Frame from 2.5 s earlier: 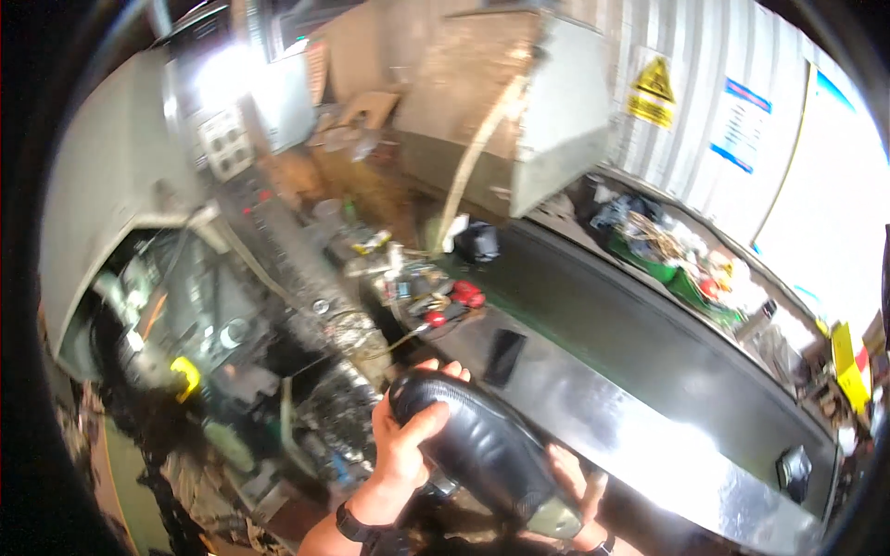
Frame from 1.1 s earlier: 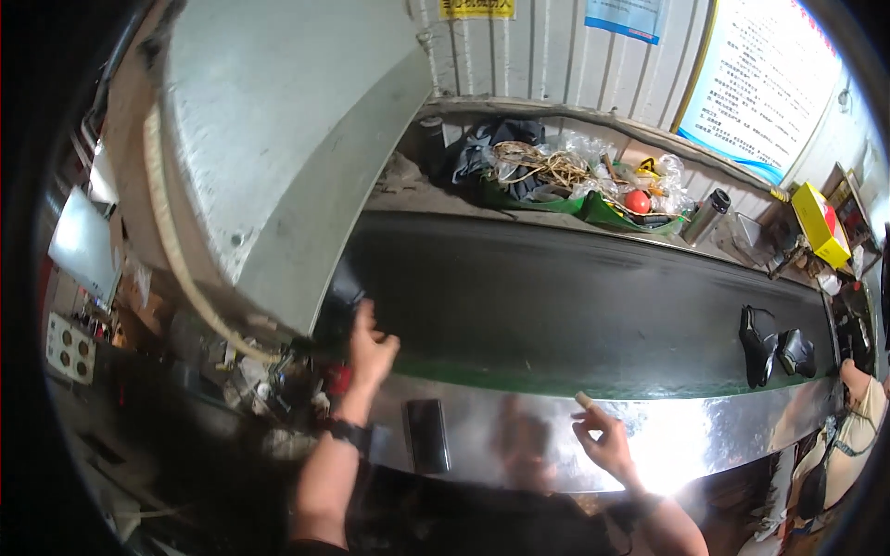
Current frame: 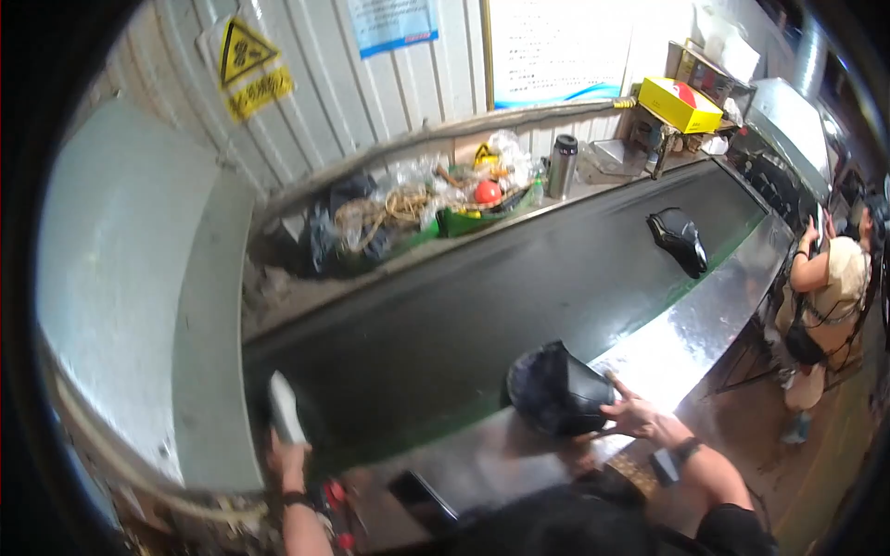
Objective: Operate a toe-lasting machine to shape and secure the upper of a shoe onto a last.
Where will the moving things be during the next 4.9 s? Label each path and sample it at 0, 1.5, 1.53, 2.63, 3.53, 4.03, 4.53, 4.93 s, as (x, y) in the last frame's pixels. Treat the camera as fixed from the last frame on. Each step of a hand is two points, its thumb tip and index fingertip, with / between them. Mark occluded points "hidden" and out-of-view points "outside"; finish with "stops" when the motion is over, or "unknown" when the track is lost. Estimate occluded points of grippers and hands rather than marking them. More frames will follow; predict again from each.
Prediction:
black leather shoe upper on a last: (559, 392) (574, 456) (572, 457) outside hidden hidden hidden hidden
left hand: (281, 471)/(249, 452) (524, 429)/(491, 432) (538, 427)/(495, 430) outside unknown
right hand: (587, 411)/(585, 375) (602, 497)/(594, 452) (601, 496)/(591, 454) outside unknown

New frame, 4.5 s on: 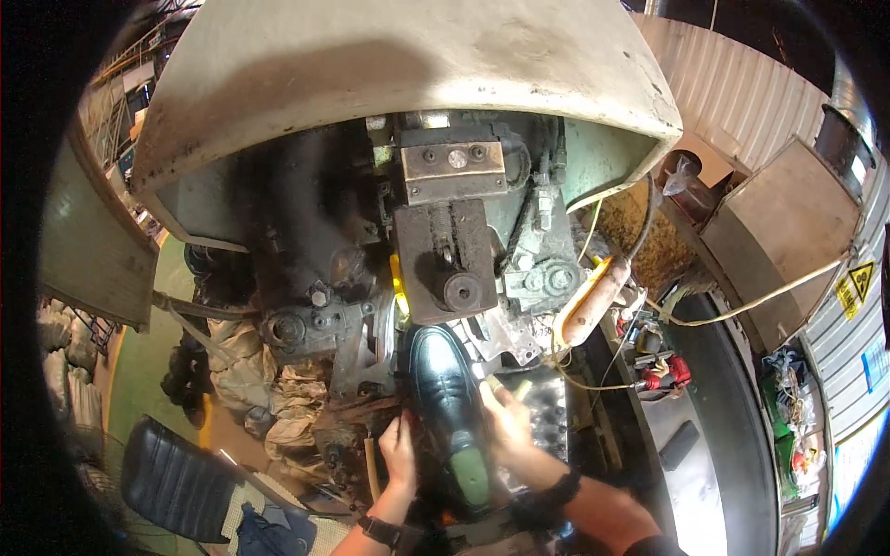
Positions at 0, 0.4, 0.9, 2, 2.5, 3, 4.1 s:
black leather shoe on a last: hidden hidden outside (729, 531) hidden hidden hidden
black leather shoe upper on a last: hidden hidden hidden (751, 343) (751, 343) hidden (752, 434)
left hand: (405, 415)/(419, 418) (441, 508)/(412, 492) (359, 536)/(347, 519) (665, 511)/(662, 502) (634, 494)/(630, 489) (713, 423)/(711, 412) (648, 303)/(640, 292)
right hand: (485, 385)/(484, 379) (523, 395)/(519, 384) (537, 481)/(549, 432) (737, 540)/(736, 535) outside/(719, 553) (672, 537)/(677, 527) (721, 465)/(709, 484)

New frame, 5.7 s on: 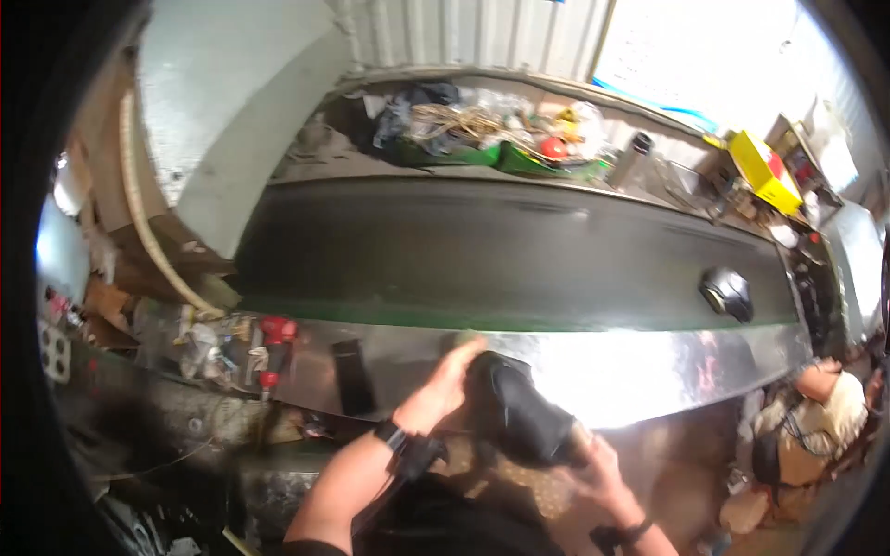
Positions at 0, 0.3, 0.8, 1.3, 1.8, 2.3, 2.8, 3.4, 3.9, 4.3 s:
black leather shoe upper on a last: (519, 410) (490, 407) (421, 509) outside outside outside outside outside outside outside
left hand: (491, 359)/(500, 365) (494, 324)/(489, 332) (502, 357)/(481, 347) (465, 376)/(439, 365) outside outside outside outside outside outside
right hand: (572, 452)/(582, 425) (523, 442)/(567, 401) (543, 456)/(558, 406) (507, 434)/(503, 395) outside/(319, 554) outside outside outside outside/(222, 544) outside/(225, 543)

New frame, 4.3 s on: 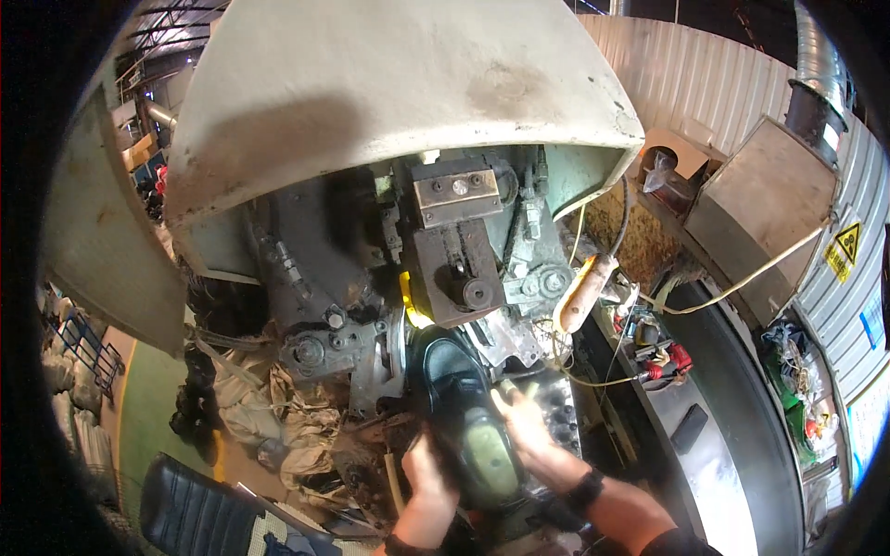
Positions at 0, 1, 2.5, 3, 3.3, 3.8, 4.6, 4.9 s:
black leather shoe upper on a last: hidden hidden hidden (454, 530) outside (623, 555) (761, 523) (761, 527)
left hand: (427, 423)/(444, 415) (428, 418)/(444, 408) (460, 487)/(444, 481) (461, 539)/(442, 520) (281, 554)/(276, 508) outside/(646, 492) (779, 469)/(770, 482) (780, 472)/(773, 492)
right hand: (487, 392)/(501, 380) (497, 393)/(499, 380) (521, 394)/(522, 380) (551, 417)/(548, 397) (545, 510)/(532, 471) (650, 531)/(613, 534) (719, 548)/(709, 538) (718, 555)/(712, 543)

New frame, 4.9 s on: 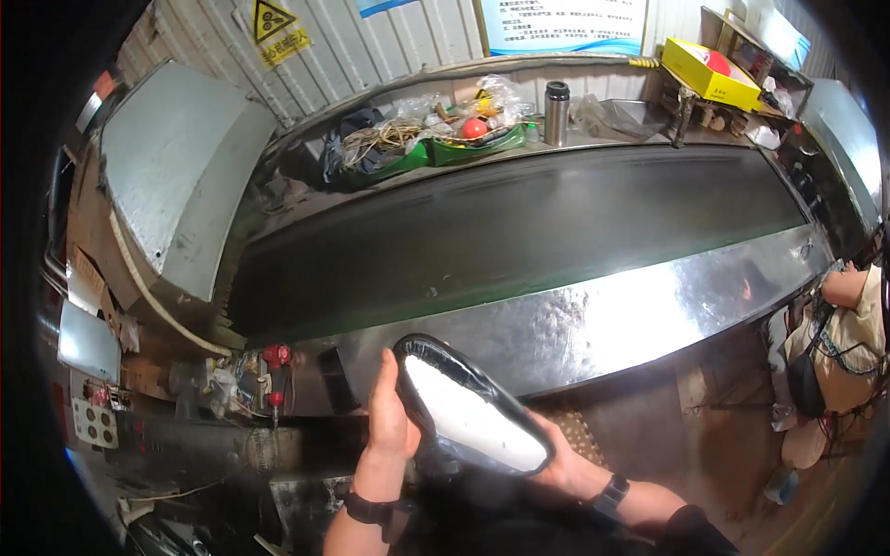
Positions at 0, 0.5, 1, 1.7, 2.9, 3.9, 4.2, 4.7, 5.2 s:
black leather shoe upper on a last: (470, 407) (470, 400) (501, 388) (523, 324) (701, 273) (734, 263) stops
black leather shoe upper on a last: hidden hidden hidden hidden hidden (415, 418) (421, 398) (389, 373) (488, 357)
left hand: (383, 349)/(433, 347) (404, 336)/(434, 338) (436, 309)/(472, 311) (529, 335)/(517, 288) (328, 442)/(313, 417) (369, 408)/(398, 398) (442, 421)/(425, 373) (346, 366)/(354, 299) (396, 336)/(421, 339)
right hand: (528, 408)/(495, 416) (524, 403)/(498, 410) (550, 401)/(523, 401) (509, 356)/(562, 287) (722, 253)/(737, 275) (430, 405)/(451, 333) (422, 416)/(445, 317) (509, 439)/(533, 344) (509, 356)/(540, 316)

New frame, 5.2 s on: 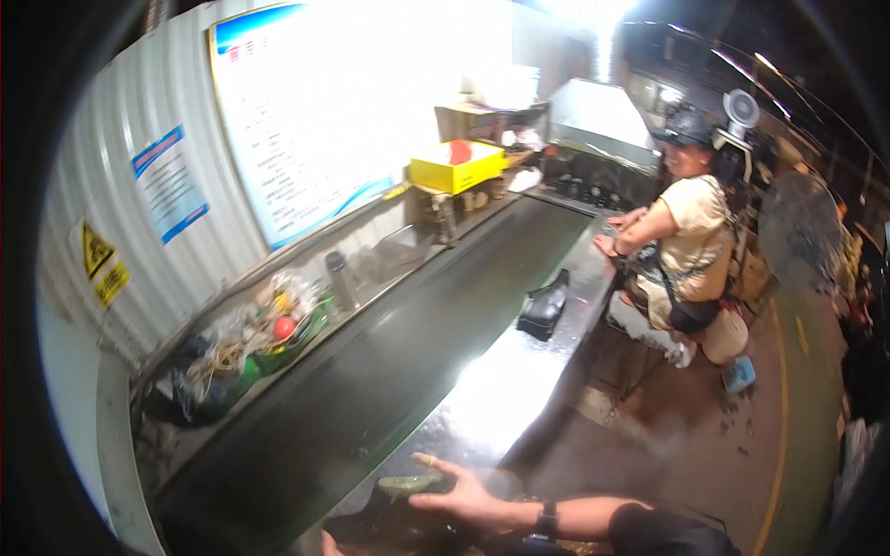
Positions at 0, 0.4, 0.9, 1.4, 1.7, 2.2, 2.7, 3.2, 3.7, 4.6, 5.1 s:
black leather shoe upper on a last: (396, 512) (472, 322) (492, 287) stops
left hand: (326, 532)/(347, 525) outside outside outside/(330, 537) outside/(336, 536) outside/(334, 533) outside/(332, 529) outside/(333, 534) outside/(346, 534) (287, 536)/(270, 525) outside
right hand: (415, 500)/(419, 458) (480, 329)/(492, 329) (425, 470)/(418, 466) (442, 468)/(437, 446) (444, 468)/(439, 443) (445, 462)/(441, 442) (502, 374)/(512, 352) (461, 429)/(468, 406) (476, 427)/(476, 402) (501, 424)/(503, 400) (487, 466)/(486, 439)

